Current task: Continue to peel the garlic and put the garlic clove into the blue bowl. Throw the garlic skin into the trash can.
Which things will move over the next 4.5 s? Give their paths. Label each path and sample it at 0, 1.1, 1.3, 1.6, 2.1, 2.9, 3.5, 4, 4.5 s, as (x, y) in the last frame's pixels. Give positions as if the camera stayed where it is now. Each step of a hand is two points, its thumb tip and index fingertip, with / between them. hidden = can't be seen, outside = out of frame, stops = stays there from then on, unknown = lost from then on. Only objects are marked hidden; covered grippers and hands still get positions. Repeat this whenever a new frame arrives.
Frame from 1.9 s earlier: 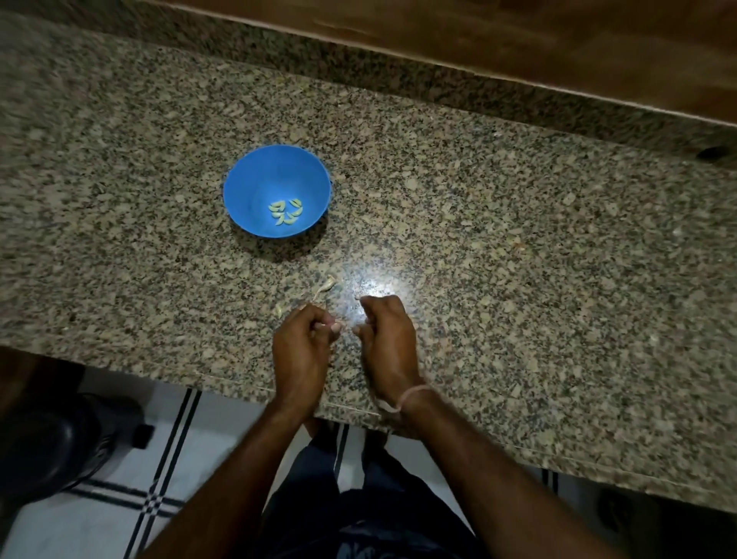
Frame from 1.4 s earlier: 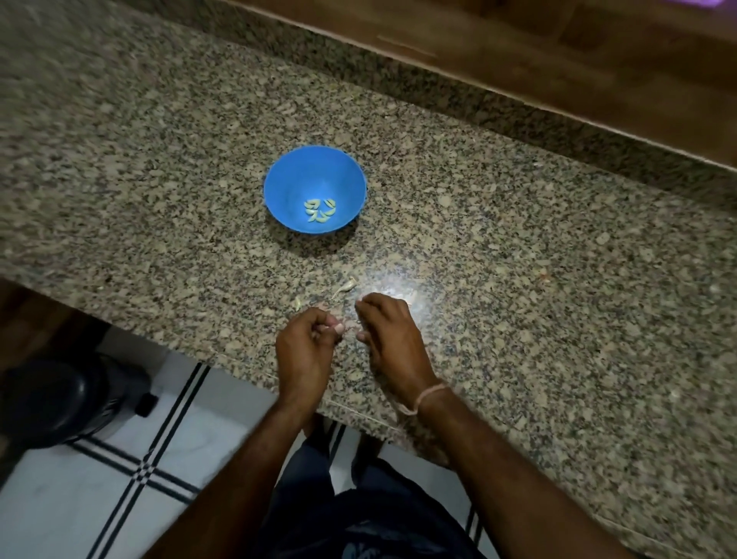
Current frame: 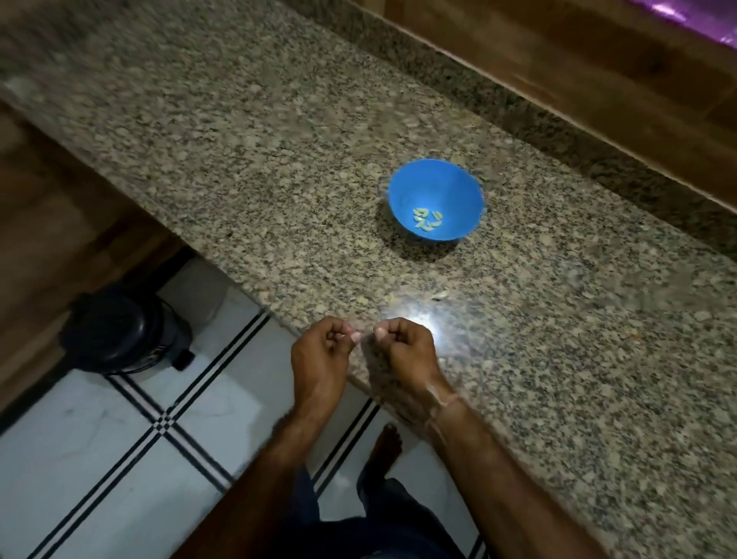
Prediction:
bits of garlic skin: (366, 334) outside (11, 312) (85, 323) hidden hidden hidden hidden hidden
left hand: (353, 334)/(352, 334) outside outside (71, 337)/(69, 340) (104, 335)/(102, 335) (87, 312)/(102, 318) outside (117, 308)/(125, 287) (359, 331)/(363, 312)
right hand: (376, 332)/(374, 340) outside (36, 322)/(13, 318) (97, 330)/(87, 328) (117, 325)/(118, 322) (86, 311)/(93, 320) (0, 290)/outside (128, 304)/(129, 304) (388, 333)/(386, 329)

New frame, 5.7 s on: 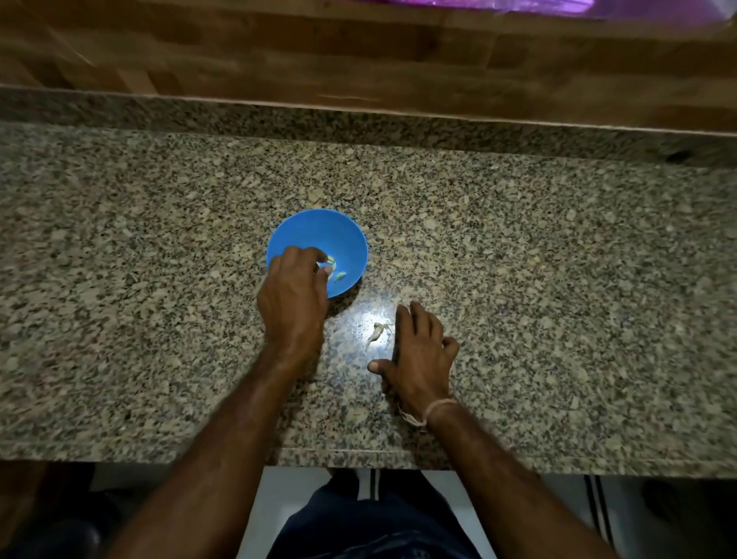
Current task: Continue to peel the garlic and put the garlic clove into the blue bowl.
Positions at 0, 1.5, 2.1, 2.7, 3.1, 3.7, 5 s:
garlic clove: (377, 332) (409, 334) (397, 339) (402, 352) (413, 363) (406, 364) (409, 388)
left hand: (323, 266)/(320, 258) (404, 335)/(402, 326) (393, 340)/(390, 332) (378, 326)/(377, 328) (373, 328)/(371, 331) (401, 362)/(404, 365) (392, 399)/(385, 389)
right hand: (367, 359)/(404, 304) (415, 335)/(413, 335) (403, 340)/(402, 341) (405, 349)/(404, 357) (417, 359)/(415, 366) (412, 368)/(404, 368) (415, 389)/(411, 390)

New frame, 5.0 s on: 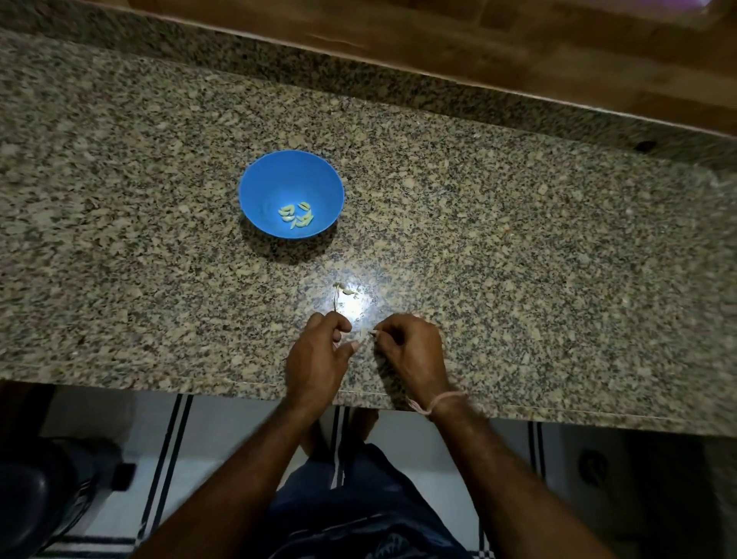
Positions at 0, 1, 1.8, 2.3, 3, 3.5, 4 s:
garlic clove: (374, 333) (370, 337) (362, 337) (369, 328) (375, 319) (379, 311) (379, 309)
left hand: (357, 343)/(350, 332) (360, 345)/(349, 325) (361, 334)/(361, 332) (366, 318)/(365, 324) (376, 319)/(379, 334) (375, 306)/(379, 317) (371, 301)/(369, 311)
right hand: (380, 335)/(376, 335) (373, 338)/(372, 340) (370, 337)/(368, 335) (374, 326)/(371, 338) (383, 310)/(389, 327) (382, 303)/(389, 319) (379, 311)/(383, 318)

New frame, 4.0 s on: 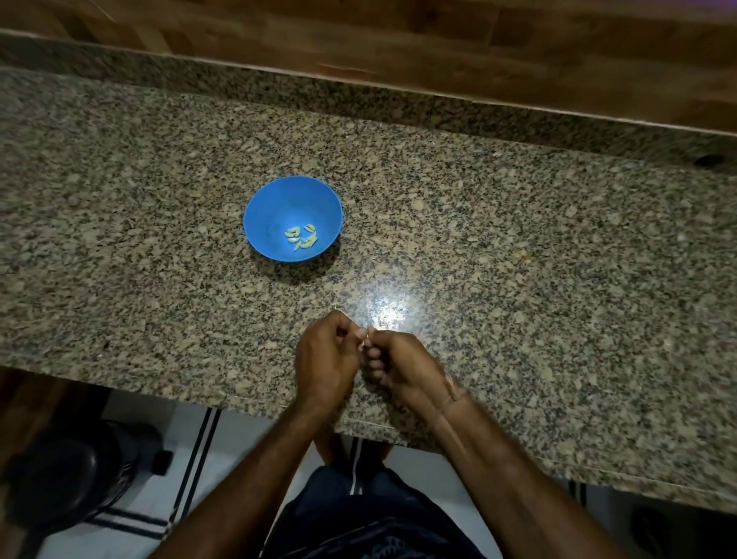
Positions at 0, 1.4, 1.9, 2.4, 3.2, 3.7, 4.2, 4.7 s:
garlic clove: (365, 337) (372, 329) (374, 330) (372, 327) (365, 334) (358, 333) (350, 330) (355, 337)
right hand: (367, 338)/(367, 346) (374, 323)/(380, 350) (378, 326)/(376, 348) (378, 320)/(380, 346) (368, 322)/(369, 349) (365, 330)/(367, 349) (370, 337)/(367, 327) (359, 337)/(362, 331)

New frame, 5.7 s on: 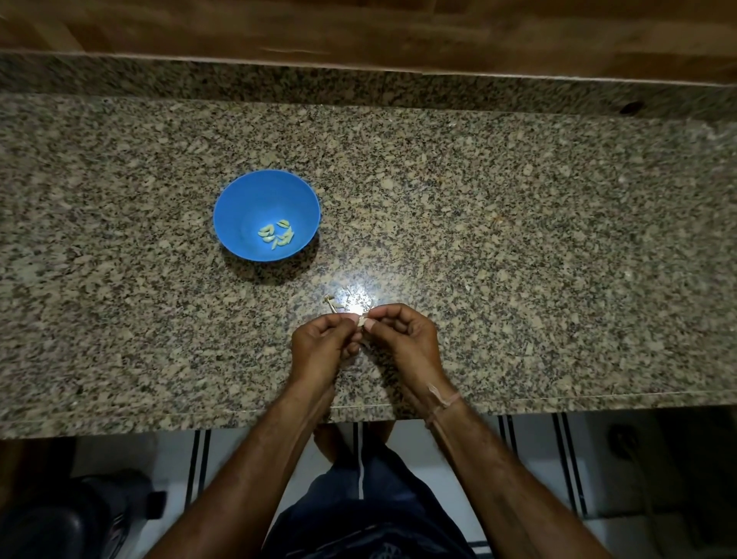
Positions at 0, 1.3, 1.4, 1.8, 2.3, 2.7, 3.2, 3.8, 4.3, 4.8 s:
garlic clove: (362, 320) (365, 321) (362, 321) (360, 319) (364, 323) (335, 333) (288, 330) stops
bits of garlic skin: hidden hidden hidden hidden hidden hidden (376, 316) (376, 316) (374, 326) (372, 335)
left hand: (354, 321)/(356, 321) (360, 314)/(365, 313) (352, 312)/(358, 315) (352, 310)/(358, 315) (359, 322)/(361, 323) (332, 325)/(332, 328) (344, 352)/(336, 332) (364, 342)/(367, 346) (342, 352)/(344, 355) (341, 358)/(343, 362)
right hand: (366, 325)/(368, 318) (371, 323)/(369, 322) (370, 325)/(366, 322) (369, 325)/(364, 313) (369, 314)/(366, 328) (360, 325)/(353, 325) (397, 350)/(391, 324) (447, 310)/(463, 281) (386, 334)/(396, 286) (394, 348)/(398, 300)

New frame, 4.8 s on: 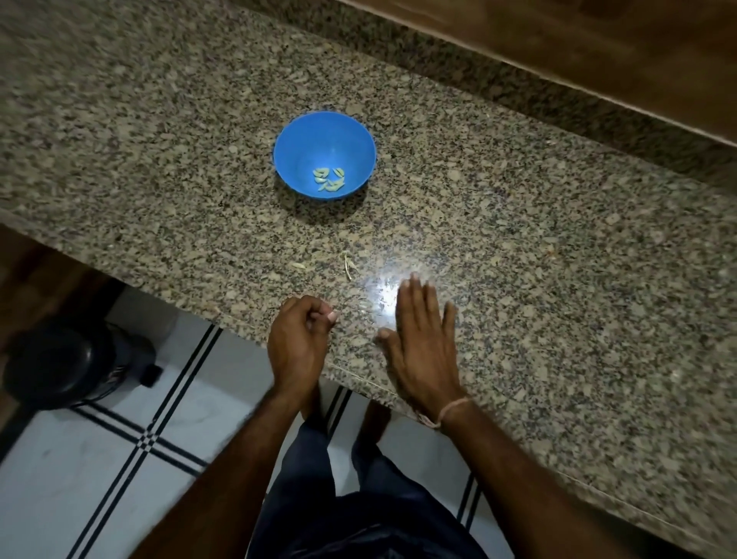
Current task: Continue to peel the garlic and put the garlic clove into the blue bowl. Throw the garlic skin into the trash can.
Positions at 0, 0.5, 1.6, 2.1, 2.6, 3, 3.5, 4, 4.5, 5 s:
bits of garlic skin: (373, 309) (367, 316) (328, 316) (90, 352) outside outside (57, 357) hidden hidden hidden
left hand: (331, 311)/(330, 315) (327, 312)/(326, 316) (295, 311)/(292, 313) (17, 377)/(1, 381) outside outside (11, 378)/(15, 380) (38, 375)/(41, 371) outside outside
right hand: (383, 326)/(409, 284) (357, 320)/(375, 277) (324, 310)/(319, 317) (62, 360)/(36, 363) outside outside (33, 359)/(27, 363) (48, 356)/(42, 359) (19, 351)/(43, 356) outside

